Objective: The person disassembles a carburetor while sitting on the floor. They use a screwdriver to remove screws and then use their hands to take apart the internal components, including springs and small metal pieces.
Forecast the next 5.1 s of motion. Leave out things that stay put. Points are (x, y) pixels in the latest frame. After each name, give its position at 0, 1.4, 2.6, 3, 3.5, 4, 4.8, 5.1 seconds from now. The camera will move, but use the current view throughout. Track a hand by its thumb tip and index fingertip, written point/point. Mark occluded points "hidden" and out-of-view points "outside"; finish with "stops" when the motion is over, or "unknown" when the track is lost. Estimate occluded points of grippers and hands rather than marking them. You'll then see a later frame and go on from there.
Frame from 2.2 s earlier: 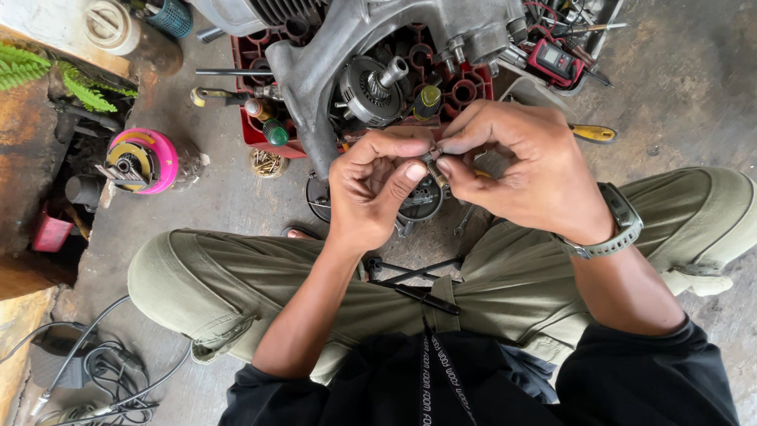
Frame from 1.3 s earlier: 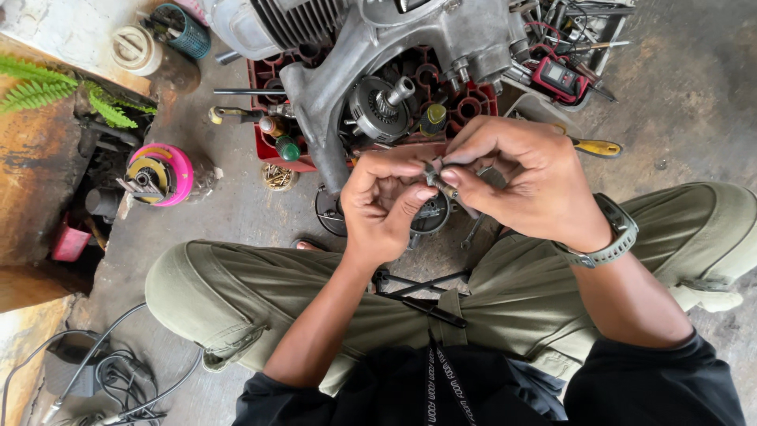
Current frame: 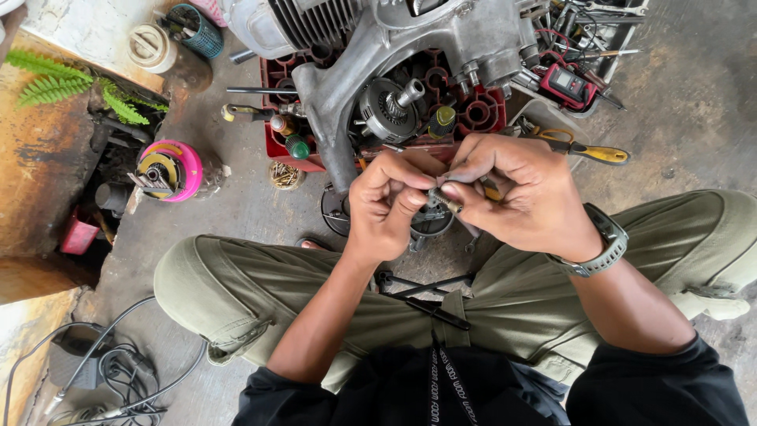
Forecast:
small metal lever with shaft: (440, 196) (437, 201) (427, 196) (426, 196) (430, 194) (432, 192) (429, 181) (430, 177)
folded gray sandpaper strip: (447, 181) (450, 189) (477, 182) (451, 203) (459, 200) (443, 181) (438, 204) (443, 204)
left hand: (422, 194)/(426, 186) (422, 188)/(430, 193) (413, 184)/(424, 184) (406, 187)/(417, 181) (417, 190)/(431, 172) (425, 200)/(424, 169) (414, 183)/(415, 178) (417, 181)/(414, 177)
right hand: (446, 185)/(463, 183) (448, 196)/(466, 193) (494, 168)/(500, 157) (459, 192)/(467, 177) (463, 187)/(471, 172) (448, 189)/(457, 176) (442, 183)/(455, 176) (439, 175)/(458, 178)

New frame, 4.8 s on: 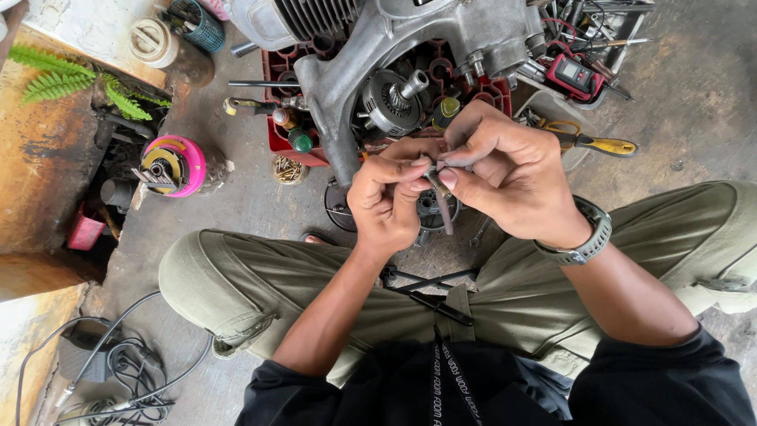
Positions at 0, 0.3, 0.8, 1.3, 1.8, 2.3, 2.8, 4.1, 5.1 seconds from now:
small metal lever with shaft: (433, 175) (434, 171) (437, 167) (438, 169) (440, 194) (447, 200) (472, 219) hidden (496, 30)
folded gray sandpaper strip: (442, 199) (447, 198) (448, 194) (446, 160) (443, 183) hidden hidden hidden (542, 77)
left hand: (418, 178)/(419, 172) (421, 175)/(418, 171) (420, 172)/(416, 163) (425, 174)/(434, 135) (427, 196)/(430, 175) (435, 202)/(443, 190) (464, 213)/(461, 199) (504, 189)/(517, 160) (467, 66)/(455, 26)
right hand: (446, 177)/(460, 170) (443, 169)/(462, 172) (443, 164)/(459, 165) (448, 166)/(463, 164) (445, 185)/(448, 174) (449, 190)/(448, 187) (475, 214)/(471, 204) (554, 215)/(531, 204) (555, 3)/outside

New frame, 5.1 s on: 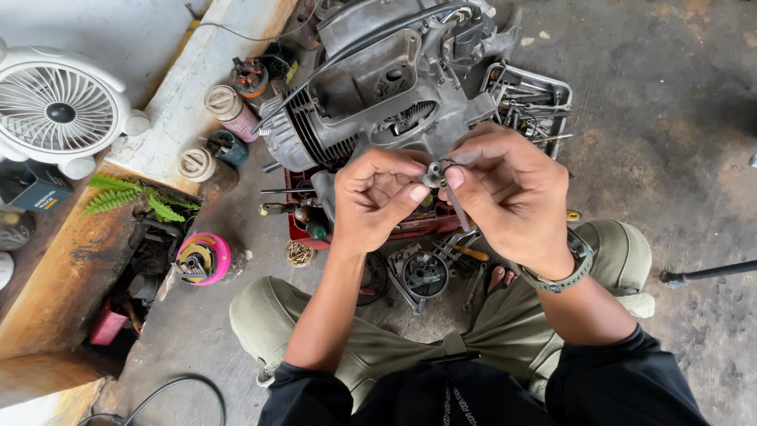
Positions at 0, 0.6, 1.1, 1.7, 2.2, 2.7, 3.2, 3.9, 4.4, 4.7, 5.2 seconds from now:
folded gray sandpaper strip: (454, 199) (441, 192) (437, 187) (440, 199) (441, 202) (439, 197) (443, 193) (437, 170) (446, 166) (440, 164) (433, 164)
left hand: (425, 190)/(416, 173) (414, 186)/(414, 164) (419, 182)/(417, 162) (417, 184)/(417, 172) (413, 190)/(421, 175) (410, 188)/(419, 173) (417, 186)/(421, 165) (417, 182)/(423, 167) (413, 178)/(426, 159) (418, 185)/(421, 164) (412, 180)/(412, 169)
right hand: (453, 172)/(457, 164) (442, 176)/(449, 160) (442, 170)/(447, 158) (439, 187)/(448, 176) (440, 189)/(461, 190) (438, 182)/(450, 178) (447, 178)/(453, 173) (442, 174)/(451, 172) (457, 165)/(454, 162) (445, 168)/(444, 159) (429, 172)/(434, 160)

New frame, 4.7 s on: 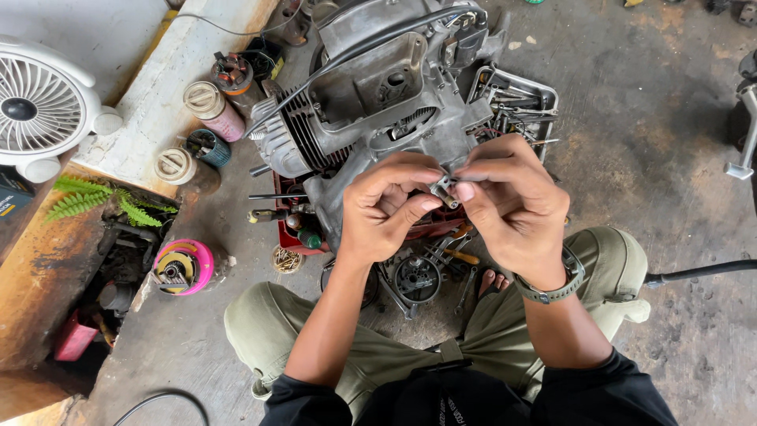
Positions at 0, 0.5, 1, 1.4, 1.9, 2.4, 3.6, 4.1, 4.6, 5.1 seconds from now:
small metal lever with shaft: (446, 191) (439, 193) (430, 189) (427, 201) (426, 201) (420, 202) (418, 198) (414, 203) (433, 197) (436, 197)
folded gray sandpaper strip: (457, 180) (448, 179) (440, 208) (434, 190) (434, 186) (426, 188) (424, 183) (445, 202) (444, 192) (440, 181)
left hand: (432, 201)/(435, 179) (425, 195)/(424, 183) (421, 195)/(412, 187) (415, 197)/(416, 192) (406, 194)/(413, 192) (402, 192)/(409, 188) (397, 185)/(409, 182) (397, 196)/(413, 188) (425, 205)/(421, 183) (423, 197)/(427, 181)
right hand: (462, 184)/(460, 175) (443, 187)/(449, 175) (439, 188)/(443, 177) (440, 193)/(444, 192) (440, 190)/(443, 191) (434, 190)/(439, 193) (433, 185)/(428, 186) (456, 191)/(459, 182) (449, 194)/(461, 186) (442, 189)/(448, 182)

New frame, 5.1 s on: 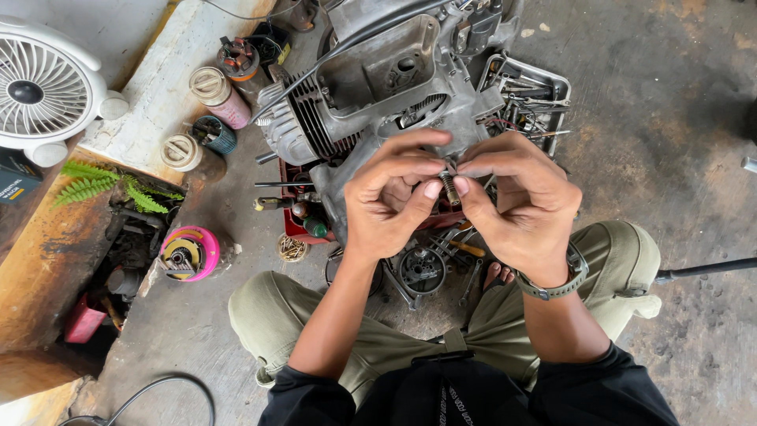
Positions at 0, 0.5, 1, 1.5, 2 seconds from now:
folded gray sandpaper strip: (454, 169) (454, 170) (449, 166) (470, 179) (453, 181)
right hand: (456, 177)/(462, 170) (454, 176)/(459, 170) (452, 175)/(453, 165) (476, 173)/(477, 155) (458, 176)/(461, 161)

